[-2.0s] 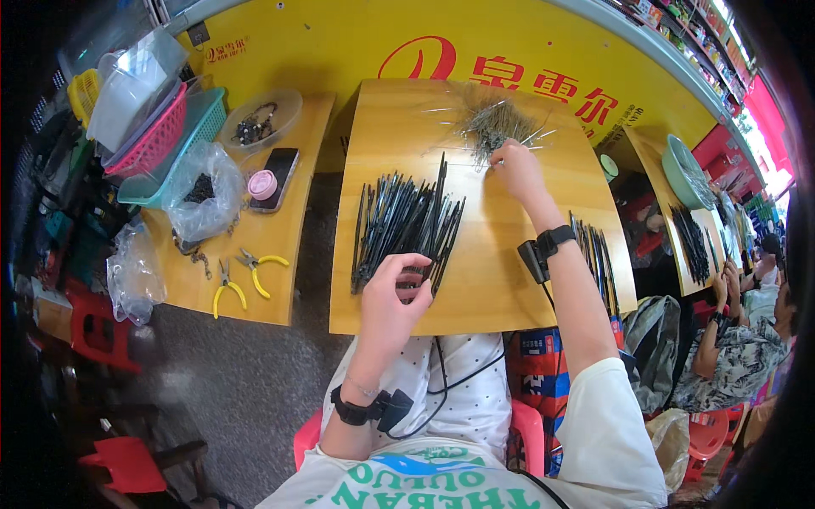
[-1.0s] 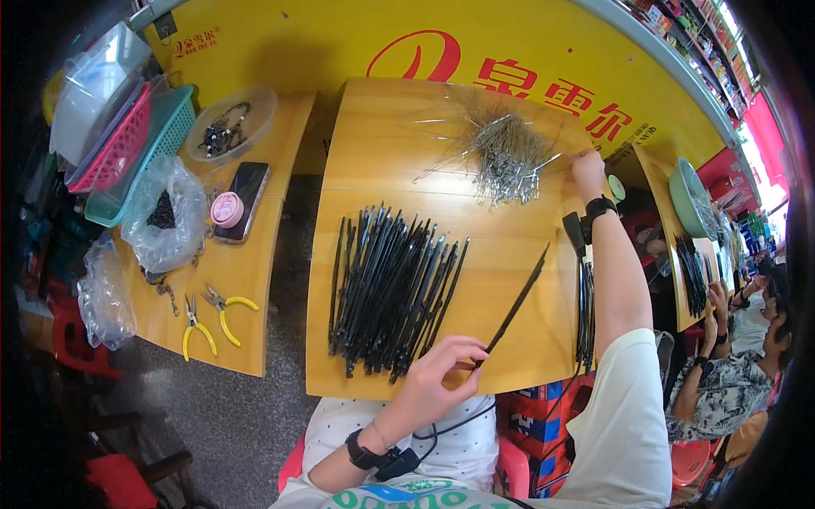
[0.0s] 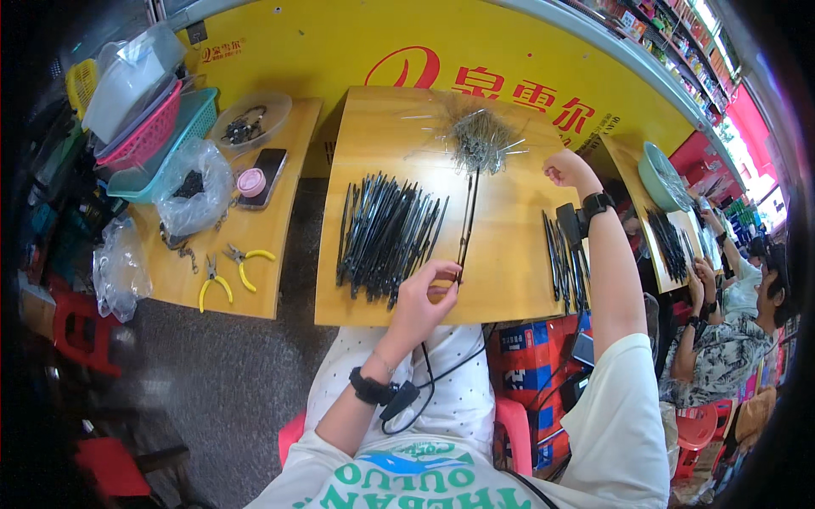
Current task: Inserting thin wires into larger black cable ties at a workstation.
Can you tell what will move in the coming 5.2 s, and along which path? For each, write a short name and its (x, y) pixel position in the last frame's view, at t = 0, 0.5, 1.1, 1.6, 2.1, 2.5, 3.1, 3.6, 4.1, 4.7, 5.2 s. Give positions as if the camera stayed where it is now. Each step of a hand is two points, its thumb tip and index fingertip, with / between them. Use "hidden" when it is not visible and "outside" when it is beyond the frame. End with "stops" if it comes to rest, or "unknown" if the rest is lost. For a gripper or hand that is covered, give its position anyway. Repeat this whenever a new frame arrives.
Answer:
black hinged cable tie: (469, 227) (454, 246) (493, 281) (497, 280) (511, 295) (512, 297) (465, 274) (466, 278) (475, 294) (457, 284) (406, 288)
thin silver wire: (534, 161) (553, 182) (552, 303) (569, 315) (561, 382) (584, 328) (530, 286) (542, 307) (536, 316) (500, 359) (564, 321)
left hand: (454, 288)/(458, 271) (454, 305)/(456, 286) (464, 361)/(460, 327) (468, 362)/(462, 346) (467, 358)/(465, 336) (466, 364)/(466, 344) (462, 353)/(458, 338) (468, 364)/(465, 347) (470, 376)/(471, 362) (467, 371)/(467, 358) (459, 354)/(446, 340)
right hand: (542, 166)/(544, 167) (535, 222)/(536, 224) (498, 345)/(508, 339) (504, 349)/(512, 337) (502, 361)/(505, 361) (506, 357)/(508, 351) (501, 336)/(496, 327) (513, 338)/(504, 332) (515, 345)/(502, 333) (521, 346)/(510, 333) (529, 342)/(522, 331)

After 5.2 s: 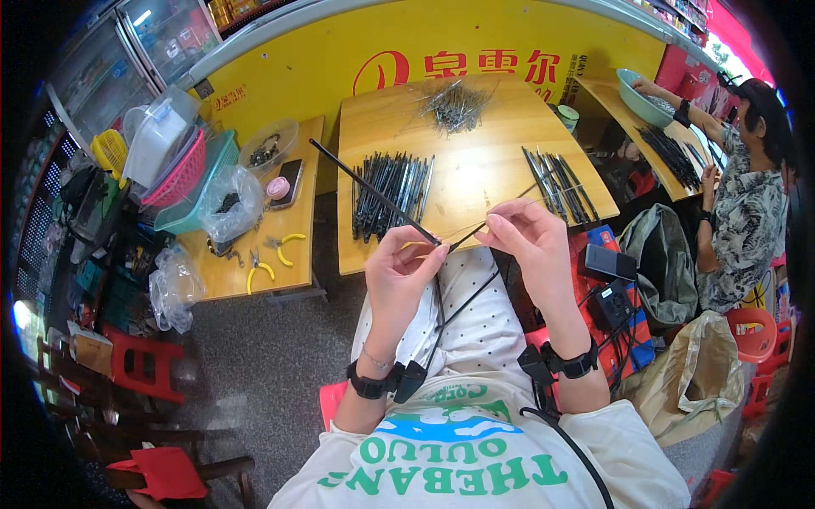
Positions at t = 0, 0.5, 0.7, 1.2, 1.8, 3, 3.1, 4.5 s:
black hinged cable tie: (381, 196) (423, 199) (427, 199) (463, 202) (477, 202) (495, 195) (489, 193) hidden
thin silver wire: (520, 196) (506, 213) (498, 214) hidden hidden hidden hidden hidden
left hand: (443, 250)/(428, 239) (465, 268)/(461, 238) (461, 261)/(462, 238) (471, 270)/(476, 249) (470, 274)/(471, 261) (473, 231)/(474, 193) (476, 231)/(476, 191) (428, 239)/(425, 225)
right hand: (493, 220)/(488, 215) (496, 216)/(497, 203) (495, 217)/(498, 204) (487, 222)/(494, 206) (491, 218)/(498, 224) (512, 174)/(506, 180) (508, 176)/(502, 181) (495, 155)/(491, 141)

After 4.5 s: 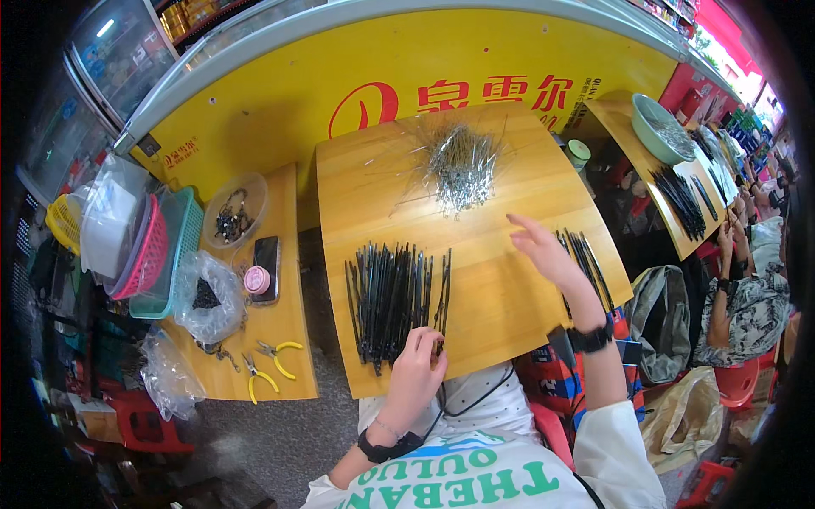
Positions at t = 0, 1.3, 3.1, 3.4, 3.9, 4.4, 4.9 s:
black hinged cable tie: (444, 295) (440, 324) (471, 316) (471, 316) (471, 316) (471, 316) (471, 295)
thin silver wire: hidden hidden hidden hidden (491, 217) (522, 240) (513, 275)
left hand: (443, 353)/(439, 342) (423, 387)/(426, 377) (446, 418)/(453, 403) (456, 381)/(457, 359) (433, 447)/(432, 441) (453, 369)/(453, 355) (447, 342)/(442, 331)
right hand: (516, 244)/(510, 219) (485, 225)/(483, 207) (544, 301)/(527, 295) (480, 244)/(481, 231) (506, 234)/(506, 226) (536, 251)/(539, 252) (554, 334)/(553, 327)

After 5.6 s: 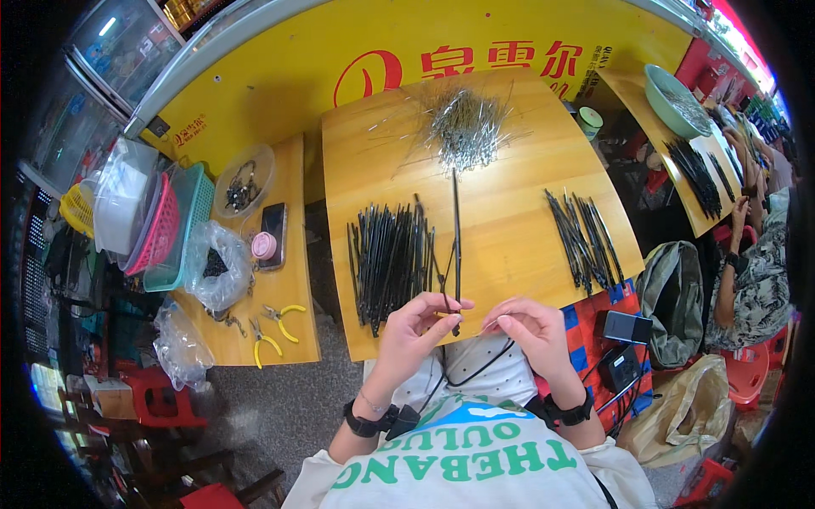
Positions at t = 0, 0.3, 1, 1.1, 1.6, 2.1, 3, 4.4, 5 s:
black hinged cable tie: (457, 248) (439, 262) (451, 245) (455, 247) (460, 266) (469, 284) (478, 280) (492, 262) (512, 276)
thin silver wire: (481, 318) (487, 326) (512, 301) (507, 298) (505, 249) (500, 259) (493, 280) (517, 294) hidden
left hand: (455, 320)/(456, 307) (462, 326)/(464, 306) (456, 319)/(452, 293) (454, 315)/(451, 293) (458, 322)/(460, 306) (461, 332)/(465, 318) (466, 332)/(470, 318) (474, 328)/(473, 316) (477, 333)/(477, 322)
right hand: (501, 321)/(493, 318) (505, 320)/(500, 316) (495, 313)/(493, 308) (499, 306)/(497, 300) (486, 297)/(481, 291) (486, 297)/(479, 291) (493, 296)/(487, 290) (503, 296)/(511, 279) (503, 301)/(513, 288)

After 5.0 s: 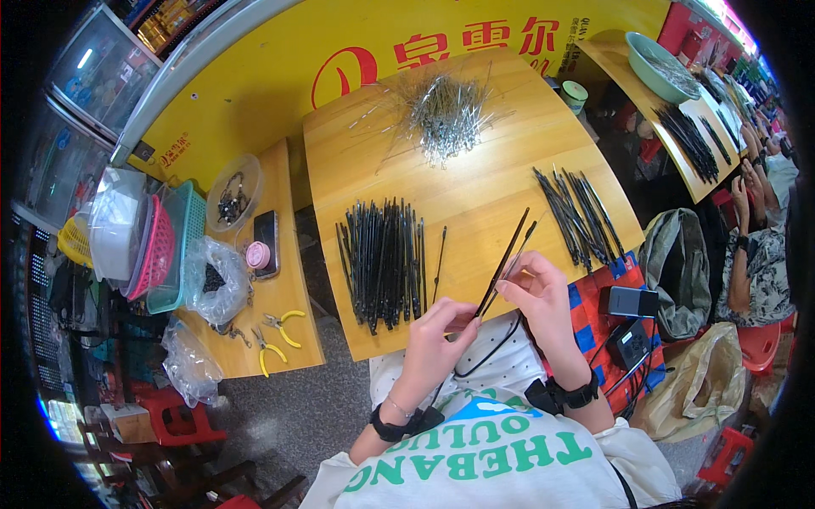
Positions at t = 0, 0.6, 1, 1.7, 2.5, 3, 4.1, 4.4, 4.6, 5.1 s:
black hinged cable tie: (503, 262) (541, 203) (595, 206) hidden hidden hidden hidden hidden hidden hidden
short black tie strip: (439, 263) (439, 263) (447, 275) (416, 246) hidden hidden hidden hidden hidden hidden
black hinged cable tie: hidden hidden hidden hidden (433, 256) (405, 258) (427, 258) (471, 257) (480, 258) (432, 294)
thin silver wire: hidden hidden hidden hidden (504, 107) hidden (488, 304) (501, 260) (506, 247) (497, 244)
left hand: (475, 323)/(474, 312) (453, 316)/(451, 297) (433, 315)/(427, 300) (415, 306)/(412, 297) (418, 315)/(406, 294) (430, 306)/(421, 293) (461, 321)/(457, 296) (457, 315)/(454, 295) (453, 315)/(450, 299) (464, 325)/(459, 308)
right hand: (498, 288)/(507, 274) (552, 238)/(546, 224) (597, 230)/(600, 212) (517, 107)/(515, 96) (526, 96)/(530, 94) (506, 231)/(497, 218) (500, 303)/(493, 295) (485, 297)/(479, 289) (481, 291)/(478, 283) (480, 292)/(473, 277)

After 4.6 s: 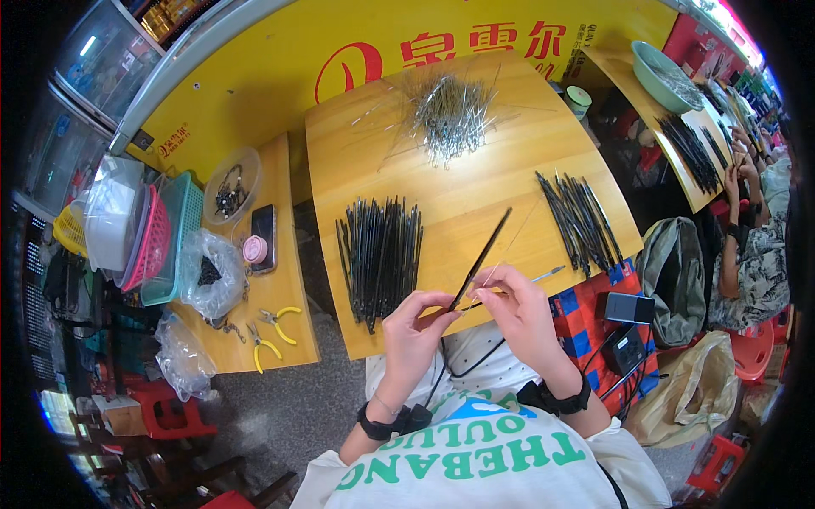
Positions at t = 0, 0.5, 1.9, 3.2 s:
black hinged cable tie: (481, 260) (432, 295) (461, 361) (405, 296)
thin silver wire: (508, 249) (499, 246) (482, 250) (505, 251)
left hand: (452, 316)/(449, 299) (463, 327)/(459, 310) (464, 334)/(460, 310) (465, 320)/(455, 290)

